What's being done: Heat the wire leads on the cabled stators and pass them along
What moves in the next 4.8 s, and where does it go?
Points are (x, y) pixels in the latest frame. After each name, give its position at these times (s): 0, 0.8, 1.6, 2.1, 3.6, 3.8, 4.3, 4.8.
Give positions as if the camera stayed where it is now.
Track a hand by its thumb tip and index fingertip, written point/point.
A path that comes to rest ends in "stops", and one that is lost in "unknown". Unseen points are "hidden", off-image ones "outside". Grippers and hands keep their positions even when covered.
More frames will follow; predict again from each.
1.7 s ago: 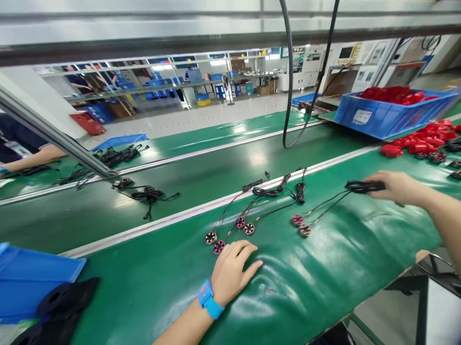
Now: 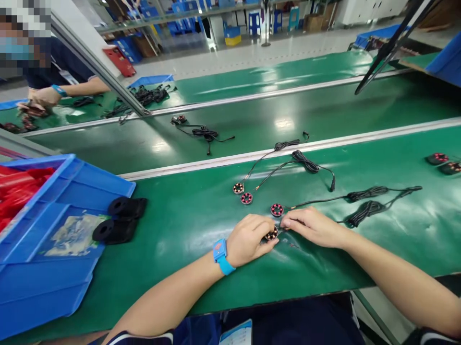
copper stator with black cable: (271, 233) (273, 239) (274, 250) stops
red stator with black cable: (277, 210) (277, 210) (272, 220) (273, 229) stops
copper stator with black cable: (238, 188) (238, 188) (238, 188) (238, 188) (237, 189) (238, 189) (243, 193) (246, 196)
left hand: (278, 239)/(276, 232) (286, 254)/(280, 229) (276, 228)/(273, 220) (280, 237)/(276, 222) (248, 197)/(240, 188) (241, 192)/(239, 188) (247, 199)/(242, 192) (251, 202)/(243, 192)
right hand: (283, 222)/(282, 229) (301, 244)/(285, 224) (282, 215)/(281, 221) (282, 213)/(275, 210) (262, 172)/(259, 176) (245, 172)/(242, 177) (246, 182)/(246, 186) (245, 186)/(238, 179)

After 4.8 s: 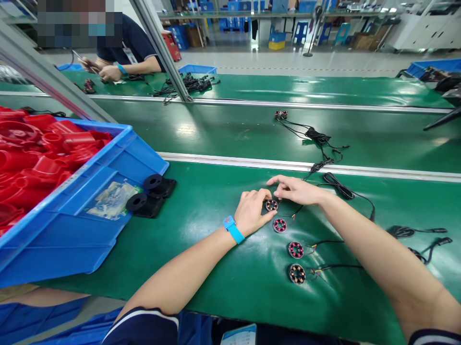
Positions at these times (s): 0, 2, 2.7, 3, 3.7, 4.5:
red stator with black cable: (279, 225) (298, 215) (289, 223) stops
copper stator with black cable: (272, 204) (284, 208) stops
copper stator with black cable: (284, 115) (284, 115) (325, 109) (333, 114) (342, 135) (281, 183)
copper stator with black cable: (278, 115) (278, 115) (319, 109) (323, 119) (333, 139) (275, 171)
left hand: (275, 212)/(271, 200) (299, 242)/(299, 221) (295, 239)/(291, 220) (295, 237)/(291, 220) (294, 238)/(291, 221) (293, 230)/(289, 203)
right hand: (274, 195)/(267, 186) (353, 161)/(363, 146) (357, 149)/(357, 140) (358, 159)/(351, 147) (346, 154)/(357, 136) (281, 191)/(275, 178)

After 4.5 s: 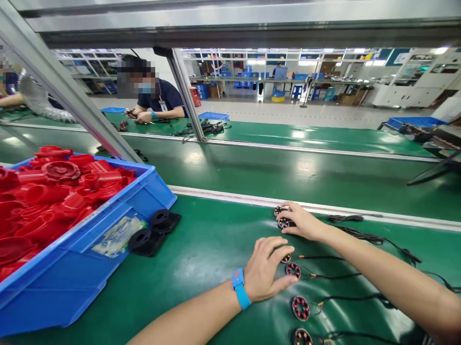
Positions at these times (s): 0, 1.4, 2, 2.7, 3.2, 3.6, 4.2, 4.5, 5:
copper stator with black cable: (303, 337) (303, 337) (303, 337) (303, 337) (291, 326) (343, 326) outside stops
red stator with black cable: (300, 308) (300, 308) (301, 307) (306, 320) (286, 296) (337, 298) outside stops
red stator with black cable: (292, 271) (294, 269) (291, 284) (296, 297) (284, 279) (332, 278) outside hidden hidden
copper stator with black cable: (286, 257) (287, 257) (287, 258) (291, 275) (278, 260) (325, 262) outside hidden hidden
copper stator with black cable: (284, 223) (287, 235) stops
left hand: (298, 283)/(293, 249) (295, 275)/(294, 269) (304, 309)/(290, 289) outside/(302, 301) (302, 339)/(319, 299) (295, 325)/(308, 289) (305, 336)/(313, 290) (303, 309)/(305, 270) (285, 240)/(284, 235)
right hand: (284, 232)/(278, 218) (374, 260)/(371, 251) (379, 256)/(377, 265) (391, 299)/(375, 260) (426, 341)/(393, 292) outside outside (378, 252)/(361, 219) (370, 256)/(359, 242)

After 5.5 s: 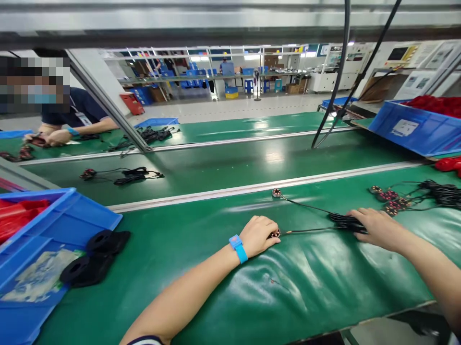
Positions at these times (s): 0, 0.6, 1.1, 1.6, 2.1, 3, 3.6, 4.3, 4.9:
copper stator with black cable: (275, 233) (274, 241) (276, 244) (276, 246) (278, 247) (274, 248) (274, 248) (274, 248) (270, 242)
copper stator with black cable: (277, 194) (281, 190) (281, 190) (281, 190) (281, 190) (269, 224) (269, 228) stops
left hand: (280, 243)/(275, 237) (278, 247)/(276, 236) (282, 256)/(277, 241) (272, 242)/(266, 245) (278, 251)/(272, 250) (267, 231)/(268, 224) (270, 229)/(269, 225) (271, 237)/(269, 227) (273, 248)/(270, 244)
right hand: (356, 232)/(348, 218) (282, 248)/(286, 246) (283, 236)/(282, 243) (279, 259)/(275, 241) (276, 258)/(276, 246) (274, 228)/(264, 215) (275, 231)/(275, 230) (286, 228)/(278, 218) (289, 230)/(288, 230)

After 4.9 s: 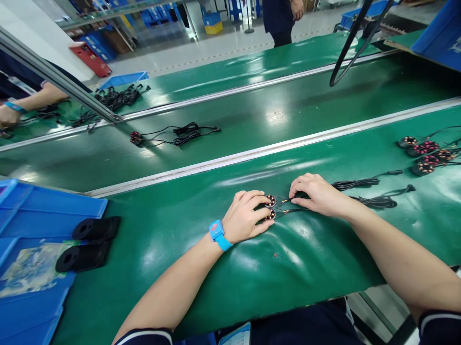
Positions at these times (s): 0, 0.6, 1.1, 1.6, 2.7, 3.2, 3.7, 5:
copper stator with black cable: (135, 140) (135, 140) (135, 140) (135, 140) (153, 129) (207, 145) (240, 141) (264, 190)
red stator with black cable: (138, 136) (138, 136) (138, 136) (138, 136) (155, 123) (211, 138) (243, 136) (267, 174)
left hand: (274, 221)/(271, 216) (275, 226)/(271, 216) (252, 187)/(252, 190) (252, 185)/(252, 186) (250, 194)/(249, 189) (240, 173)/(228, 160) (242, 149)/(240, 148) (264, 193)/(264, 193)
right hand: (292, 200)/(291, 199) (290, 194)/(291, 194) (296, 182)/(297, 178) (258, 159)/(254, 143) (221, 127)/(224, 118) (295, 158)/(306, 148) (326, 150)/(330, 145) (280, 183)/(277, 184)

